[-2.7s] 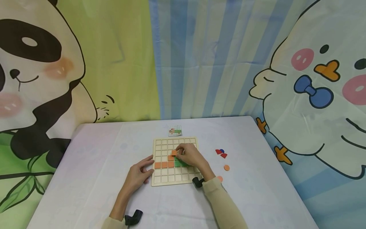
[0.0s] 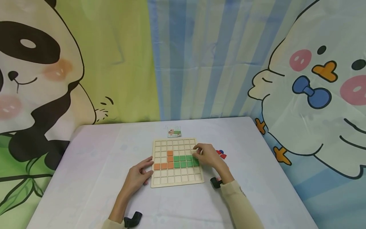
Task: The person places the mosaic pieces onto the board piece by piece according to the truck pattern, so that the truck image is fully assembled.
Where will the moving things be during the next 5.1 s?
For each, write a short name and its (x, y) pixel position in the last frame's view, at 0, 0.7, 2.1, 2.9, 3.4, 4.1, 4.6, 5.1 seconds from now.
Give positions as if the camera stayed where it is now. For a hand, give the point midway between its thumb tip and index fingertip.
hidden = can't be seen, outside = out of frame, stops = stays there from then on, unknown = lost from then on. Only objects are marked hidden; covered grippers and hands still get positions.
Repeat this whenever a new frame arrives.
red quarter-circle tile: (218, 152) (218, 152) (217, 155) (212, 154) (197, 152) (184, 152) (176, 153) (170, 153)
right hand: (191, 153) (215, 154) (218, 158) (213, 156) (197, 154) (183, 154) (176, 154) (169, 154)

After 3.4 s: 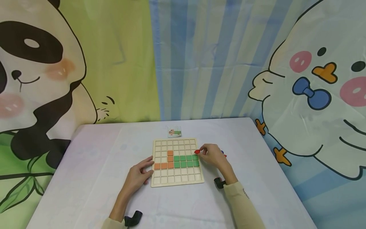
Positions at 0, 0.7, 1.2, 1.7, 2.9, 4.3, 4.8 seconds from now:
red quarter-circle tile: (197, 152) (184, 152) (176, 153) (171, 153) (166, 154) stops
right hand: (198, 154) (183, 154) (176, 154) (170, 154) (165, 155) (169, 153) (186, 154)

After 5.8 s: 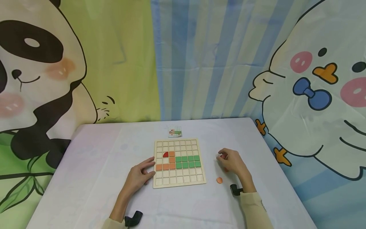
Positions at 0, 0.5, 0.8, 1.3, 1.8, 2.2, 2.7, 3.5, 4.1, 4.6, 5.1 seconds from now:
red quarter-circle tile: (223, 156) (223, 156) (224, 157) (223, 157) (223, 157) (223, 157) (220, 156) (201, 158) (188, 161) (181, 161) (173, 163)
right hand: (217, 157) (225, 159) (225, 160) (225, 160) (225, 159) (225, 159) (222, 159) (202, 160) (189, 162) (182, 162) (174, 164)

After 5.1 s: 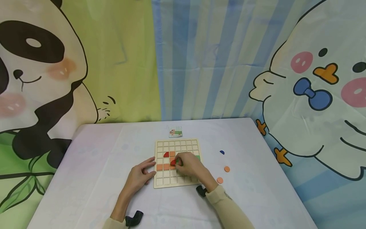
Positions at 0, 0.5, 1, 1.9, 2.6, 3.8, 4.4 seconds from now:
red quarter-circle tile: (173, 163) (168, 162) (163, 161) stops
right hand: (174, 164) (170, 163) (164, 162) (161, 161) (165, 156) (201, 151) (221, 153)

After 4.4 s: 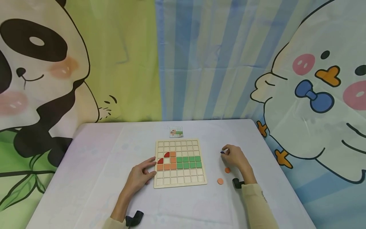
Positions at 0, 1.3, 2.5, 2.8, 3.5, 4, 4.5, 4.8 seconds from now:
blue semicircle tile: (223, 152) (221, 154) (198, 157) (192, 160) (181, 160) (175, 160) (168, 162) (167, 161)
right hand: (221, 154) (221, 155) (197, 159) (191, 160) (179, 162) (172, 163) (167, 162) (165, 162)

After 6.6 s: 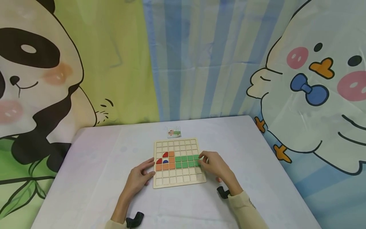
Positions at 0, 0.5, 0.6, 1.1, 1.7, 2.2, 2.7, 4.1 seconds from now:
orange round tile: hidden hidden hidden (226, 167) (226, 167) (225, 167) (219, 167) (200, 169)
right hand: (197, 161) (217, 163) (221, 165) (226, 169) (225, 170) (225, 169) (218, 169) (199, 171)

